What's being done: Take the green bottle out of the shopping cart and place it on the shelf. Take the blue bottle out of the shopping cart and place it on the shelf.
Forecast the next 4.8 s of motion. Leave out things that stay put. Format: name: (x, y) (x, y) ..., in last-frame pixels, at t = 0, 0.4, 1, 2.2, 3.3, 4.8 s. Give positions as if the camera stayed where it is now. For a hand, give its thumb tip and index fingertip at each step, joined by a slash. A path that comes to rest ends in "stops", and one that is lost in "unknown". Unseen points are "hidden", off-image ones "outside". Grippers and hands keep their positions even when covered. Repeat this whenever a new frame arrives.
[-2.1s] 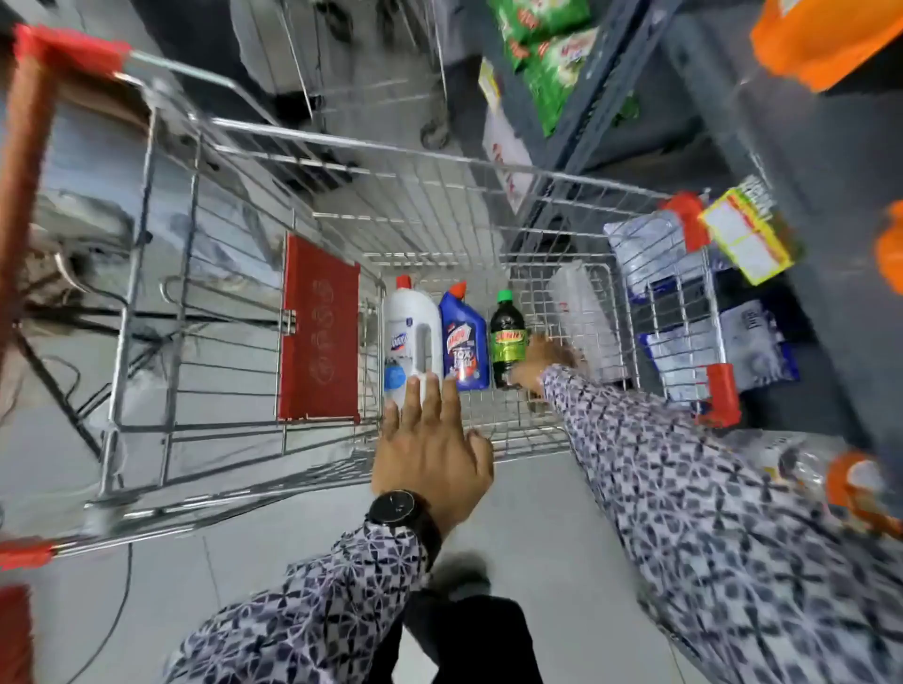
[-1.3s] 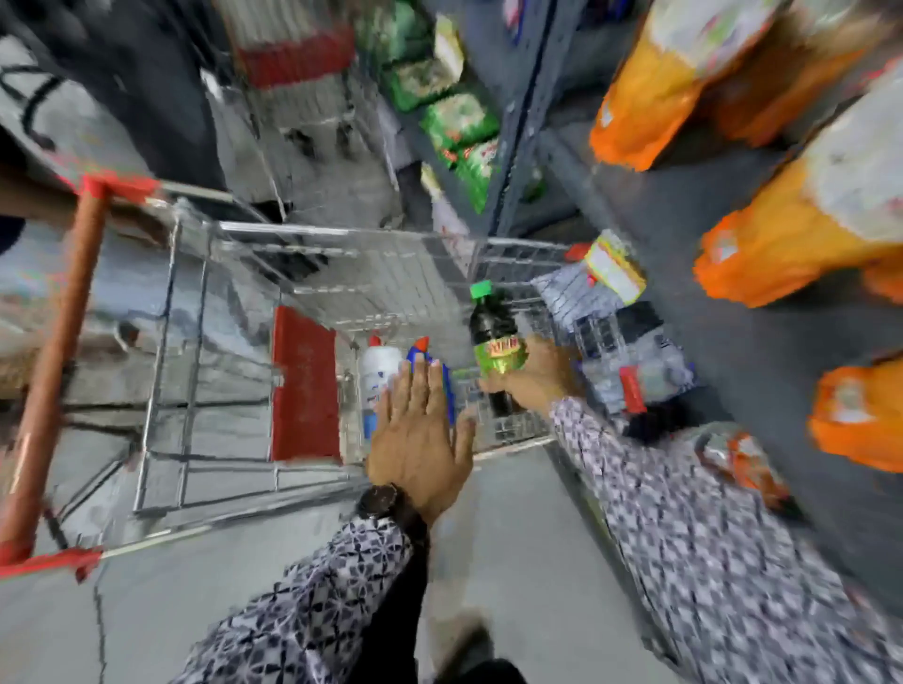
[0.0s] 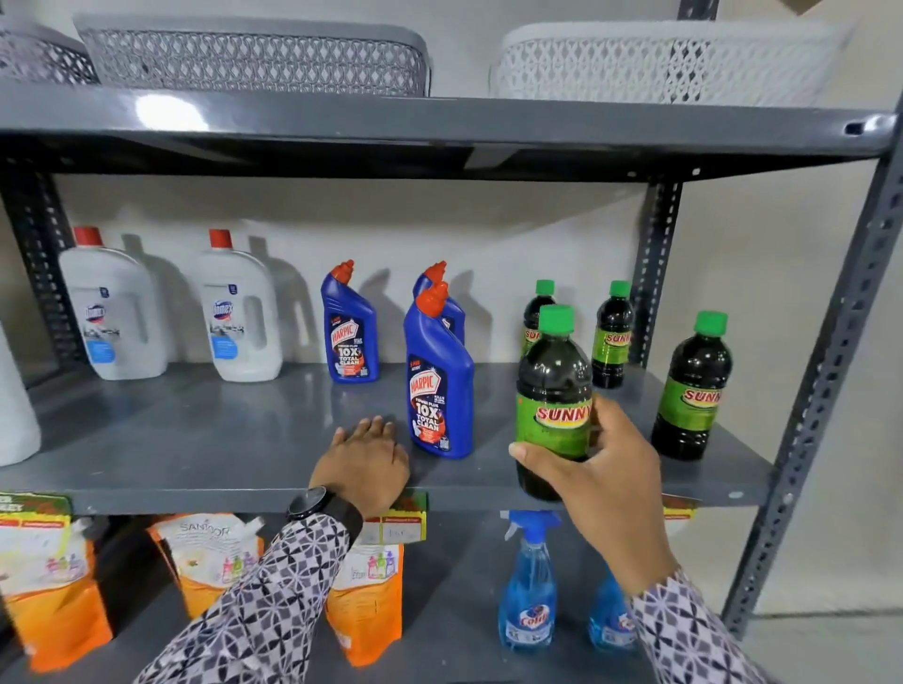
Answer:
dark Sunny bottle with green cap and label: (553, 406) (567, 344) (558, 380) hidden hidden (557, 388)
blue Harpic bottle with red cap: hidden hidden hidden outside outside (333, 389)
left hand: (399, 446)/(389, 421) (398, 445)/(390, 420) (398, 443)/(390, 417) outside outside (270, 440)/(268, 400)
right hand: (515, 451)/(555, 410) (529, 374)/(573, 344) (524, 419)/(564, 386) outside outside (313, 459)/(339, 410)

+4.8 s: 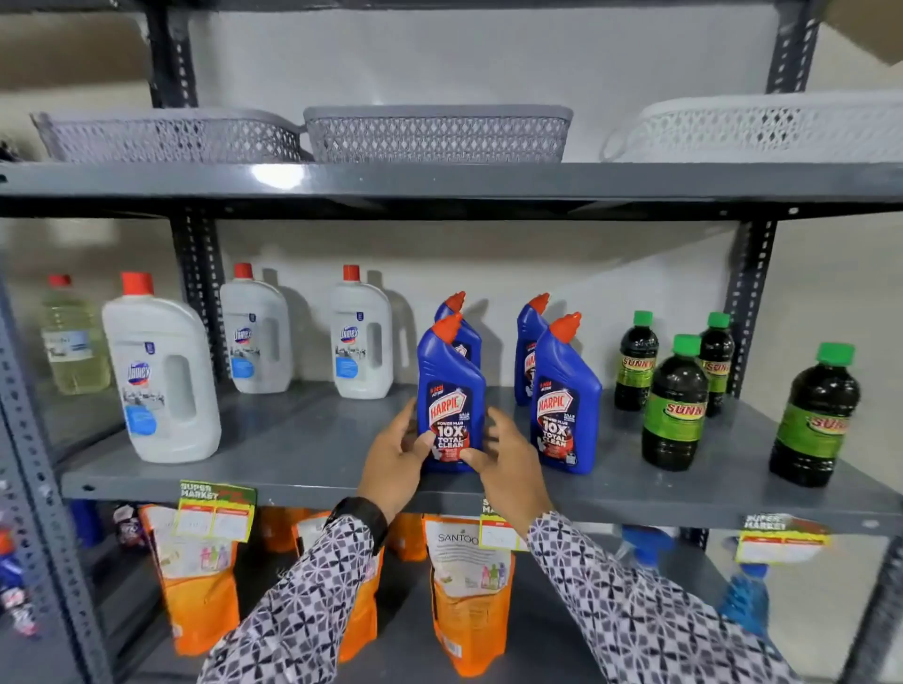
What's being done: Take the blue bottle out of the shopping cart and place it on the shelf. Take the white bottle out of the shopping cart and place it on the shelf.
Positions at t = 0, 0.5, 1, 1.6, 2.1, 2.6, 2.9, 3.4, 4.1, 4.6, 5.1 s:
blue Harpic bottle with red cap: (450, 399) (468, 402) stops
white Domex bottle with red cap: outside outside outside outside outside (545, 470) (437, 442) (302, 365) (320, 366) (309, 367) (309, 367)
left hand: (429, 438)/(421, 404) outside/(242, 666) outside outside outside (460, 491)/(460, 460) (380, 443)/(390, 436) (269, 367)/(287, 366) (285, 429)/(290, 388) (271, 412)/(270, 382) (451, 440)/(448, 407)
right hand: (461, 458)/(479, 416) (304, 679)/(301, 645) outside outside outside (626, 483)/(590, 458) (489, 444)/(472, 419) (328, 379)/(320, 356) (333, 436)/(348, 391) (446, 423)/(457, 395) (476, 445)/(491, 416)

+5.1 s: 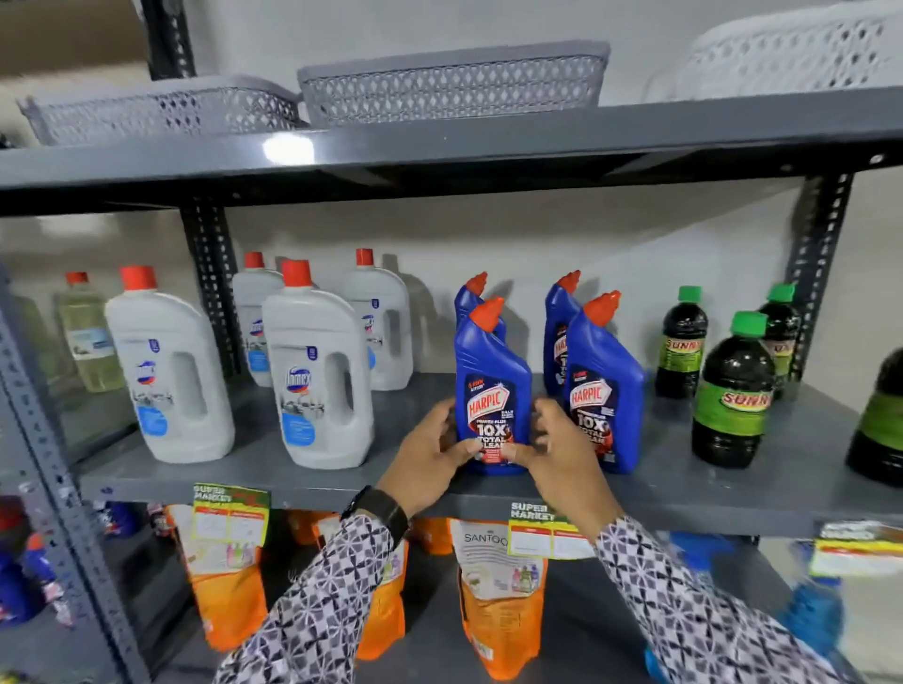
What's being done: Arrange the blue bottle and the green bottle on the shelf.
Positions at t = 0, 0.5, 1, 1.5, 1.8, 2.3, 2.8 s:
dark Sunny bottle with green cap and label: (734, 395) (734, 395) (734, 395) (734, 395) (734, 395) (730, 393) (749, 404)
blue Harpic bottle with red cap: (602, 391) (602, 390) (619, 394) (615, 393) (622, 395) stops
left hand: (475, 447)/(470, 409) (531, 460)/(544, 434) (604, 449)/(593, 413) (602, 448)/(588, 410) (597, 447)/(574, 401) (753, 427)/(711, 372) (766, 447)/(753, 399)
right hand: (503, 450)/(518, 417) (595, 439)/(623, 401) (641, 456)/(639, 411) (638, 456)/(637, 407) (678, 457)/(679, 402) (746, 449)/(748, 399) (787, 463)/(775, 404)

